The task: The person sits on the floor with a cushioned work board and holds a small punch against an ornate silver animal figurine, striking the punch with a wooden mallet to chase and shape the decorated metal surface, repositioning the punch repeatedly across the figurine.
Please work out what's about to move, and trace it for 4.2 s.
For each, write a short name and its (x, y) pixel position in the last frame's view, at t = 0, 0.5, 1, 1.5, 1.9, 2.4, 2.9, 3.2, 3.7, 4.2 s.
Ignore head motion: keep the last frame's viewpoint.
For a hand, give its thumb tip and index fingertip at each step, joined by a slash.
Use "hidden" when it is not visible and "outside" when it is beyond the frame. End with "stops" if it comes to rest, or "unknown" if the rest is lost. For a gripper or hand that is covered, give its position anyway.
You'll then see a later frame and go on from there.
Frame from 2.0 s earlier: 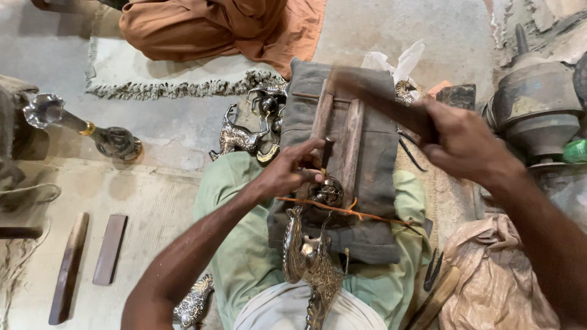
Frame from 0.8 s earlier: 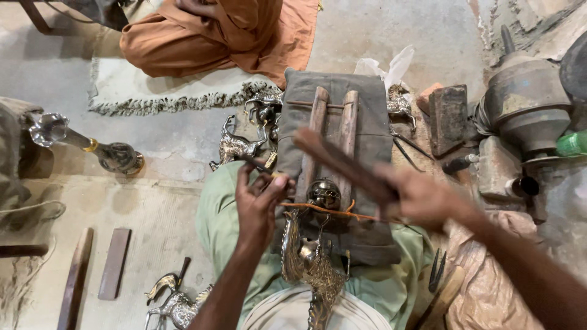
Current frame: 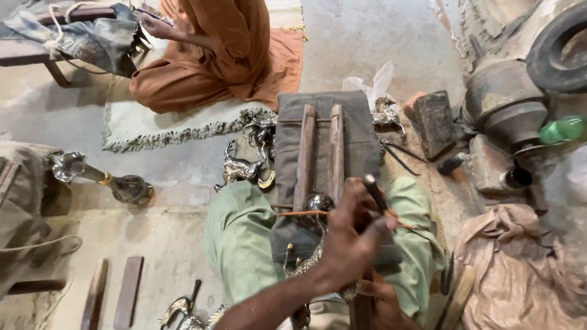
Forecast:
dark wooden mallet bar: (360, 266) (369, 258) (397, 229) (412, 210) (412, 221) (407, 248) (420, 232) (414, 209) (409, 154) (392, 144)
small metal punch with yellow band: (378, 198) (403, 210) (345, 173) (354, 181) (357, 188) (359, 192) (362, 194) (355, 184) (333, 176) (320, 185)
ornate silver horse figurine on a ball: (314, 273) (321, 277) stops
left hand: (393, 217)/(381, 193) (410, 223)/(405, 200) (334, 190)/(346, 164) (338, 191)/(359, 167) (335, 195)/(364, 176) (338, 202)/(368, 185) (337, 200)/(371, 184) (333, 191)/(361, 171) (327, 192)/(333, 161) (324, 198)/(315, 173)
right hand: (361, 283)/(346, 255) (376, 278)/(361, 271) (383, 252)/(393, 227) (410, 232)/(417, 206) (408, 245)/(418, 217) (393, 267)/(406, 243) (401, 253)/(412, 228) (411, 230)/(418, 200) (420, 180)/(408, 148) (422, 161)/(399, 137)

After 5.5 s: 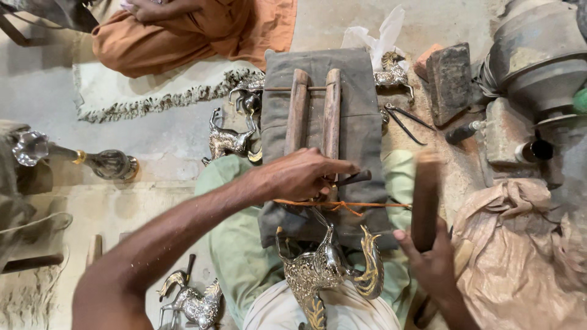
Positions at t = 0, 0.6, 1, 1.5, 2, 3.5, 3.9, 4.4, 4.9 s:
dark wooden mallet bar: (424, 220) (411, 233) (412, 207) (420, 152) (393, 108) (416, 155) (426, 192) (453, 212) (424, 216)
small metal punch with yellow band: (350, 180) (347, 173) (347, 175) (332, 161) (304, 163) (321, 162) (336, 177) (340, 183) (340, 188)
left hand: (324, 186)/(357, 169) (323, 188)/(356, 167) (324, 185)/(356, 164) (316, 177)/(336, 147) (302, 181)/(301, 148) (310, 179)/(320, 148) (314, 187)/(340, 161) (318, 192)/(348, 170) (314, 192)/(349, 178)
right hand: (394, 235)/(414, 216) (391, 244)/(416, 221) (409, 222)/(422, 202) (426, 178)/(425, 150) (421, 136)/(399, 101) (425, 183)/(424, 144) (414, 209)/(430, 183) (410, 224)/(428, 216) (418, 222)/(429, 206)

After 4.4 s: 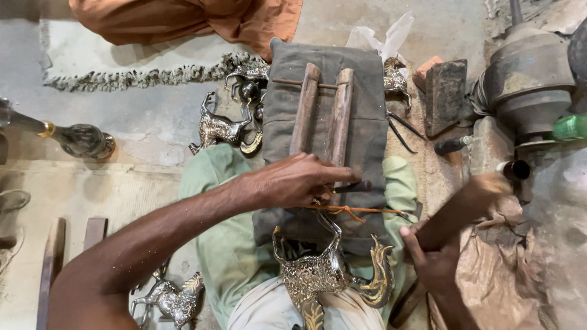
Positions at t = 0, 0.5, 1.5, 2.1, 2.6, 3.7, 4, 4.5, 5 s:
dark wooden mallet bar: (446, 223) (418, 225) (423, 140) (402, 103) (424, 119) (431, 205) (432, 190) (421, 155) (394, 92)
small metal punch with yellow band: (350, 188) (349, 192) (316, 164) (293, 180) (315, 163) (335, 193) (332, 176) (321, 173) (293, 165)
left hand: (325, 194)/(361, 175) (321, 194)/(359, 183) (314, 182)/(319, 150) (309, 189)/(290, 172) (309, 181)/(314, 148) (313, 199)/(347, 182) (318, 186)/(343, 163) (307, 181)/(330, 157) (305, 182)/(296, 159)
right hand: (403, 231)/(420, 224) (411, 229)/(423, 215) (434, 163)/(430, 129) (399, 117)/(390, 100) (432, 157)/(425, 117) (434, 203)/(439, 192) (441, 196)/(449, 172) (439, 161)/(443, 135) (409, 104)/(395, 81)

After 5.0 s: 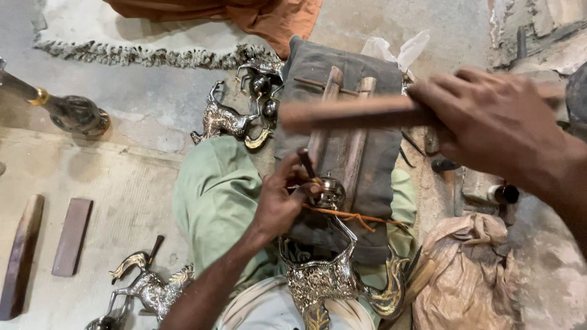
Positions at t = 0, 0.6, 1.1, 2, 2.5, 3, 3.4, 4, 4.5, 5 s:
dark wooden mallet bar: (422, 108) (421, 109) (415, 136) (436, 183) (469, 148) (430, 133) (369, 94) (329, 83) (342, 119) (396, 237)
small metal punch with yellow band: (308, 168) (304, 171) (322, 169) (339, 195) (334, 178) (316, 166) (293, 169) (282, 179) (260, 182) (272, 245)
left hand: (318, 186)/(311, 162) (315, 188)/(304, 161) (315, 185)/(322, 158) (309, 198)/(339, 182) (318, 186)/(337, 170) (313, 182)/(320, 162) (307, 184)/(295, 163) (302, 188)/(283, 177) (280, 190)/(261, 179) (278, 263)/(272, 240)
right hand: (436, 122)/(424, 97) (421, 123)/(398, 103) (439, 162)/(438, 130) (453, 184)/(451, 163) (448, 166)/(460, 140) (431, 147)/(417, 105) (397, 106)/(369, 92) (324, 114)/(328, 97) (347, 138)/(332, 112) (394, 268)/(406, 243)

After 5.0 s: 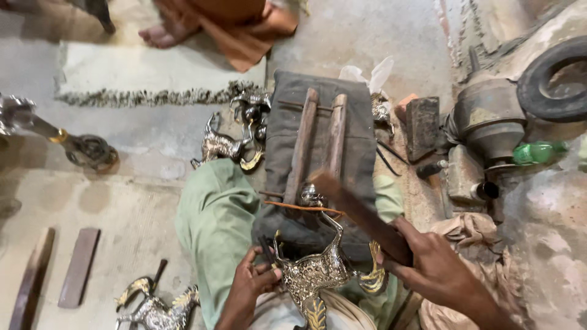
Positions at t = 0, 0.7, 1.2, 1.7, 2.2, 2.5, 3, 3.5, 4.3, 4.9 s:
dark wooden mallet bar: (381, 231) (365, 252) (374, 233) (406, 211) (405, 206) (407, 222) (392, 238) (419, 229) (419, 162) (379, 126)
small metal punch with yellow band: (270, 256) (268, 265) (263, 190) (335, 167) (339, 173) (344, 177) (344, 188) (343, 179) (321, 160) (302, 165)
left hand: (276, 272)/(270, 252) (271, 289)/(269, 253) (271, 211)/(268, 182) (325, 179)/(344, 152) (316, 182)/(347, 161) (324, 186)/(351, 165) (325, 188)/(354, 179) (322, 183)/(349, 171) (308, 174)/(321, 148) (307, 178)/(303, 161)
right hand: (381, 259)/(391, 237) (351, 270)/(351, 247) (366, 255)/(380, 238) (396, 228)/(412, 204) (407, 225)/(419, 197) (394, 237)/(412, 216) (381, 249)/(403, 230) (395, 236)/(415, 220) (421, 177)/(420, 144) (404, 140)/(395, 120)

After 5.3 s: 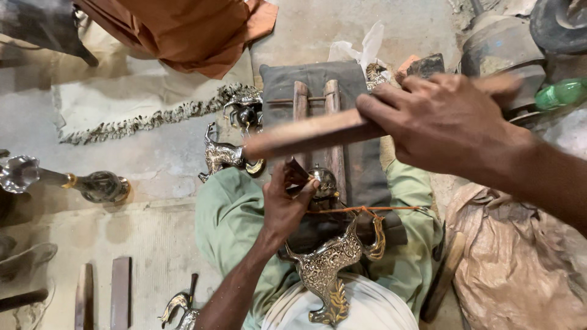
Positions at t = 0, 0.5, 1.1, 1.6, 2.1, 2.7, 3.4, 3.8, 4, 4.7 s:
dark wooden mallet bar: (381, 119) (395, 127) (423, 186) (438, 200) (420, 203) (437, 161) (365, 98) (388, 97) (371, 105) (396, 133)
small metal punch with yellow band: (301, 171) (320, 160) (334, 171) (341, 179) (342, 176) (334, 169) (303, 161) (296, 168) (294, 171) (314, 162)
left hand: (315, 180)/(300, 167) (315, 175)/(318, 148) (313, 183)/(338, 160) (314, 188)/(350, 170) (317, 185)/(351, 169) (317, 180)/(342, 160) (307, 175)/(303, 158) (309, 179)/(298, 166) (310, 181)/(298, 168) (308, 176)/(309, 153)
right hand: (390, 123)/(372, 99) (408, 158)/(409, 118) (426, 211)/(430, 175) (414, 212)/(436, 186) (419, 217)/(433, 198) (434, 173)/(441, 150) (405, 121)/(387, 82) (378, 113)/(366, 98) (375, 113)/(356, 91) (420, 148)/(409, 113)

